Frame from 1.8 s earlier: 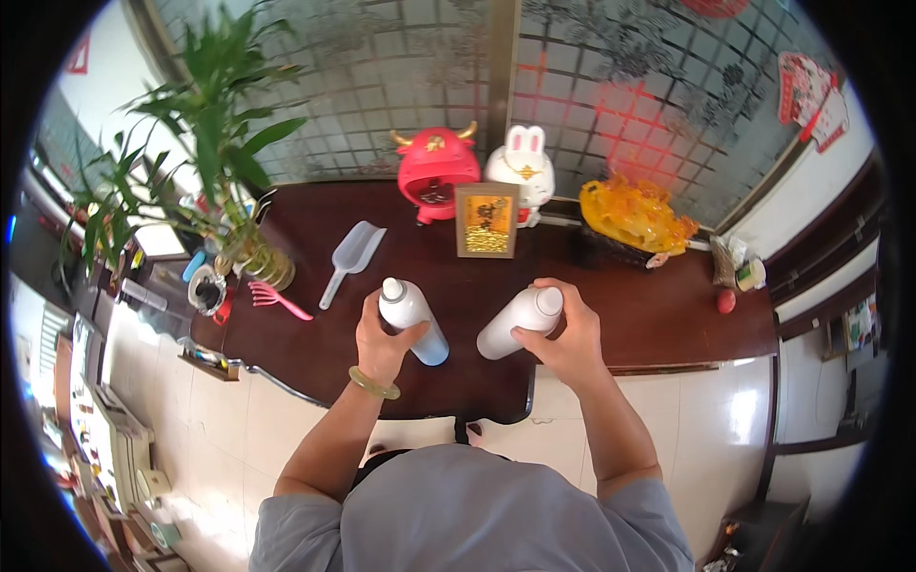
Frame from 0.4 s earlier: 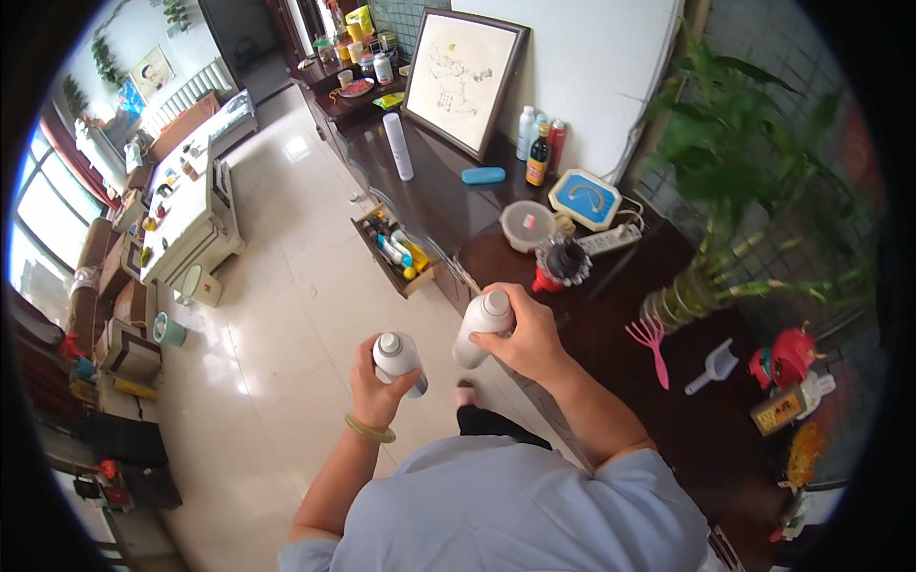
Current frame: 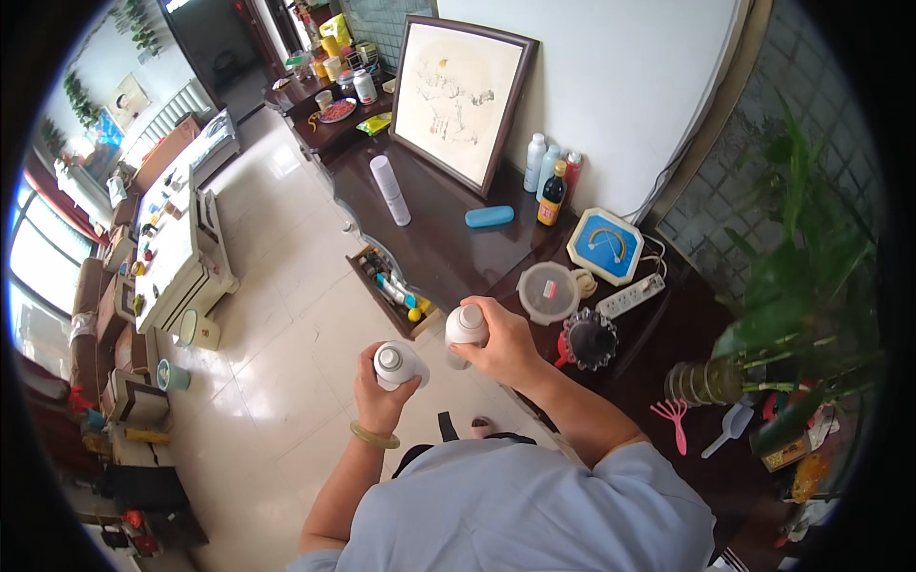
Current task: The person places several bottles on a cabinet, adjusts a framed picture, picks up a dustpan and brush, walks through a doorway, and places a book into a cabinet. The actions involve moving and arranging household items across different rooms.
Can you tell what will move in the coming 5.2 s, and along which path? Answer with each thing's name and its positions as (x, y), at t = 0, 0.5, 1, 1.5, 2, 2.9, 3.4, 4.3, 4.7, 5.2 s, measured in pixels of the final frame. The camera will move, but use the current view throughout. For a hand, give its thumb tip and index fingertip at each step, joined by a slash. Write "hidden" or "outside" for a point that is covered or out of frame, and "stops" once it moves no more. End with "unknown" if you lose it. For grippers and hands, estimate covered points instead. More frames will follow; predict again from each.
white and blue spray can: (399, 366) (387, 211) (426, 157) (489, 138) (509, 142) (525, 147) (526, 145) (517, 149) (518, 161) (515, 160)
white spray bottle: (464, 333) (475, 241) (493, 216) (508, 204) (513, 204) (510, 209) stops
left hand: (417, 378)/(387, 347) (419, 267)/(409, 235) (448, 213)/(444, 185) (500, 183)/(492, 162) (518, 181)/(508, 163) (532, 184)/(522, 166) (533, 182)/(523, 164) (519, 183)/(498, 169) (514, 193)/(499, 192) (513, 191)/(502, 185)
right hand: (454, 343)/(466, 304) (470, 246)/(491, 223) (491, 218)/(511, 200) (501, 208)/(521, 193) (505, 210)/(524, 195) (500, 216)/(520, 202) stops

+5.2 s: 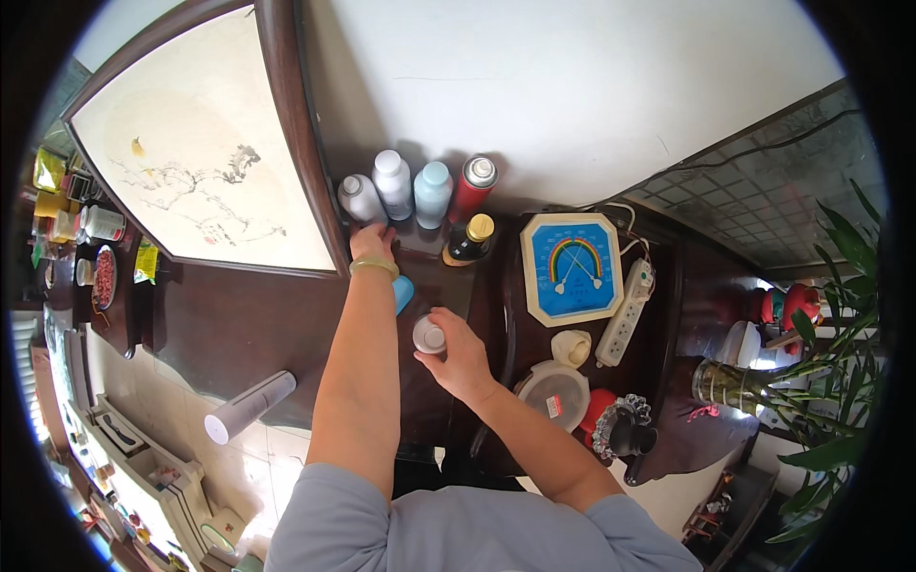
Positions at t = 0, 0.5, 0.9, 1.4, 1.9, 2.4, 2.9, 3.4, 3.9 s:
white and blue spray can: (364, 203) (359, 183) stops
white spray bottle: (428, 335) (427, 335) (425, 338) (426, 339) (428, 340) (430, 339) (428, 338) (428, 337) (425, 307)
dark sauce bottle with yellow cap: (467, 243) (467, 243) (467, 243) (466, 242) (467, 240) (479, 230) (486, 224) stops
blue glasses case: (401, 295) (401, 295) (401, 295) (401, 295) (401, 295) (401, 295) (401, 295) (387, 304) (374, 313)
left hand: (379, 226)/(354, 218) (378, 212)/(351, 195) (380, 217)/(357, 203) (450, 269)/(446, 252) (453, 265)/(461, 249) (464, 256)/(471, 240) (470, 255)/(476, 236) (446, 263)/(443, 240) (368, 341)/(357, 323)

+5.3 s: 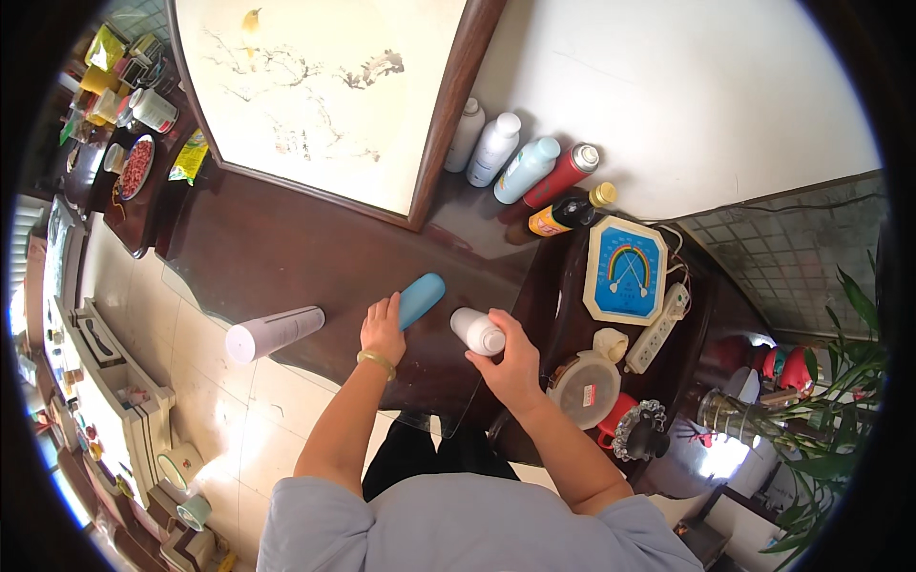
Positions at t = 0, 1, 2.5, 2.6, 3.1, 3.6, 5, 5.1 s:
white spray bottle: (477, 330) (460, 355) stops
tall lavender can: (273, 333) (273, 330) (492, 189) (497, 180) (514, 160) (513, 163) (535, 140) (535, 140)
framed bird painting: (318, 86) (318, 86) (318, 86) (318, 86) (318, 86) (318, 86) (337, 67) (353, 75)
left hand: (398, 332)/(394, 293) (309, 340)/(270, 336) (496, 216)/(470, 179) (500, 207)/(473, 172) (515, 187)/(487, 153) (495, 202)/(469, 173) (454, 225)/(416, 194) (461, 231)/(428, 200)
right hand: (471, 354)/(495, 317) (462, 381)/(481, 333) (519, 337)/(538, 304) (519, 334)/(538, 302) (518, 328)/(535, 298) (515, 294)/(533, 262) (476, 145)/(496, 128) (495, 158)/(513, 140)

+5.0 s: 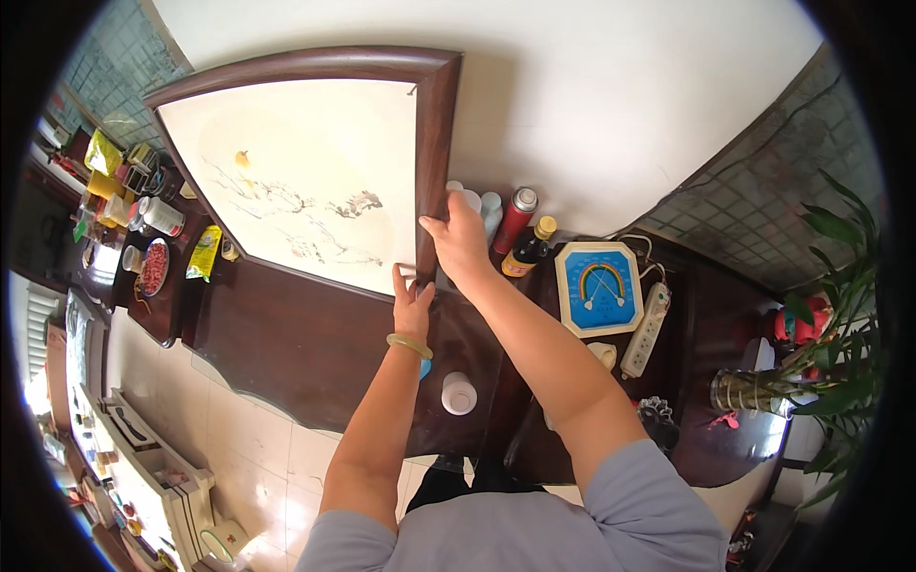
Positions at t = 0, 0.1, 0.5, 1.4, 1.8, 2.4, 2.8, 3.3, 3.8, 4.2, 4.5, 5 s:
framed bird painting: (308, 179) (321, 183) (384, 194) (435, 191) (434, 191) (434, 195) (435, 194) (433, 191) (434, 177) (428, 173) (430, 173) (436, 176)
left hand: (431, 285)/(397, 266) (437, 289)/(407, 269) (471, 303)/(464, 287) (502, 308)/(502, 288) (500, 309)/(503, 288) (492, 313)/(495, 293) (439, 302)/(435, 299) (410, 307)/(411, 316) (412, 287)/(410, 291) (418, 277)/(416, 281) (419, 278)/(413, 282) (416, 287)/(411, 287)
right hand: (425, 219)/(438, 200) (443, 225)/(454, 206) (520, 244)/(528, 223) (572, 233)/(572, 214) (572, 234)/(572, 210) (565, 239)/(574, 213) (560, 233)/(564, 215) (564, 230)/(568, 210) (571, 221)/(575, 200) (574, 212)/(577, 191) stops

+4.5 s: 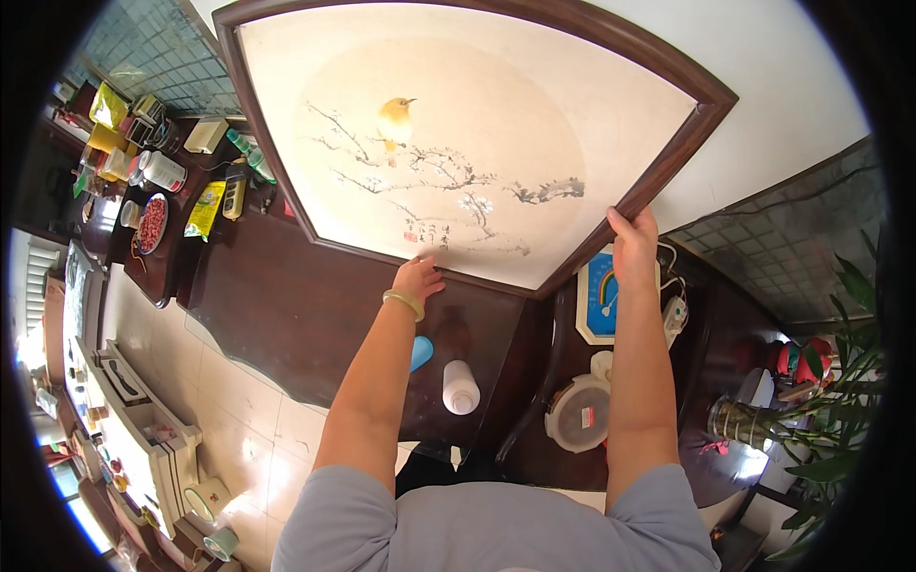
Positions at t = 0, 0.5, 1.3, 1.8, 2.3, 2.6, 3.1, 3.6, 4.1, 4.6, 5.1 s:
framed bird painting: (458, 146) (463, 150) (464, 157) (454, 169) stops
left hand: (430, 256)/(423, 258) (427, 266)/(420, 264) (426, 276)/(407, 274) (423, 288)/(407, 281) (429, 384)/(432, 348) (444, 416)/(431, 364) (464, 439)/(465, 420) (535, 476)/(540, 461) (644, 541)/(651, 532) (666, 531)/(669, 523) (736, 477)/(737, 466)
right hand: (611, 210)/(617, 188) (607, 212)/(617, 190) (608, 210)/(619, 191) (629, 228)/(650, 204) (538, 368)/(554, 336) (482, 432)/(490, 405) (495, 459)/(501, 442) (548, 498)/(550, 491) (641, 544)/(632, 546) (636, 557)/(629, 556) (698, 545)/(701, 543)

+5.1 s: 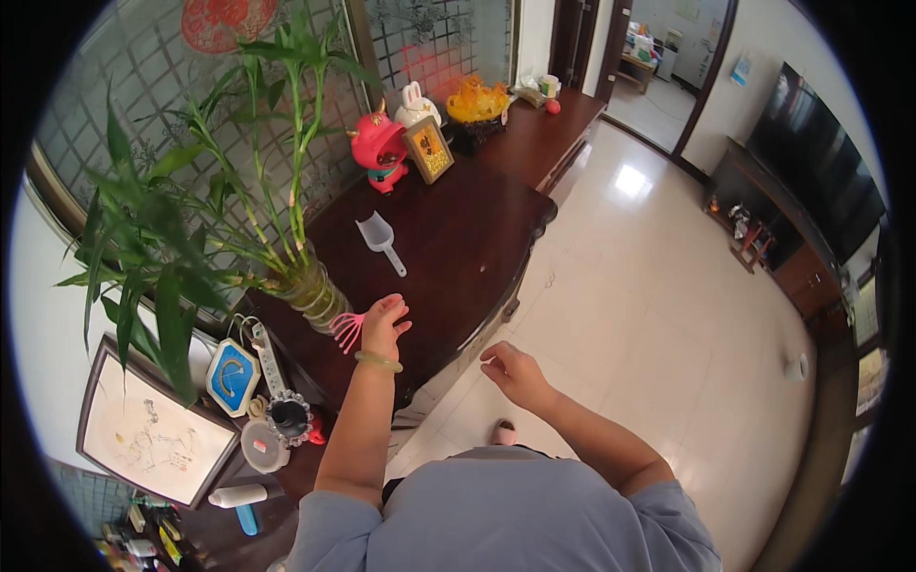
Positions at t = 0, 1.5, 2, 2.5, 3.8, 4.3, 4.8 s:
translucent plastic scoop: (379, 239) (370, 247) (517, 199) (646, 163) (677, 94) (680, 82) (671, 68)
left hand: (399, 303)/(396, 297) (404, 234)/(404, 239) (540, 225)/(541, 226) (654, 202)/(655, 205) (685, 113)/(685, 118) (685, 97)/(686, 101) (673, 82)/(674, 86)
right hand: (484, 368)/(488, 361) (542, 276)/(539, 274) (597, 254)/(593, 254) (658, 213)/(651, 219) (684, 117)/(679, 118) (684, 98)/(679, 99) (676, 82)/(673, 83)

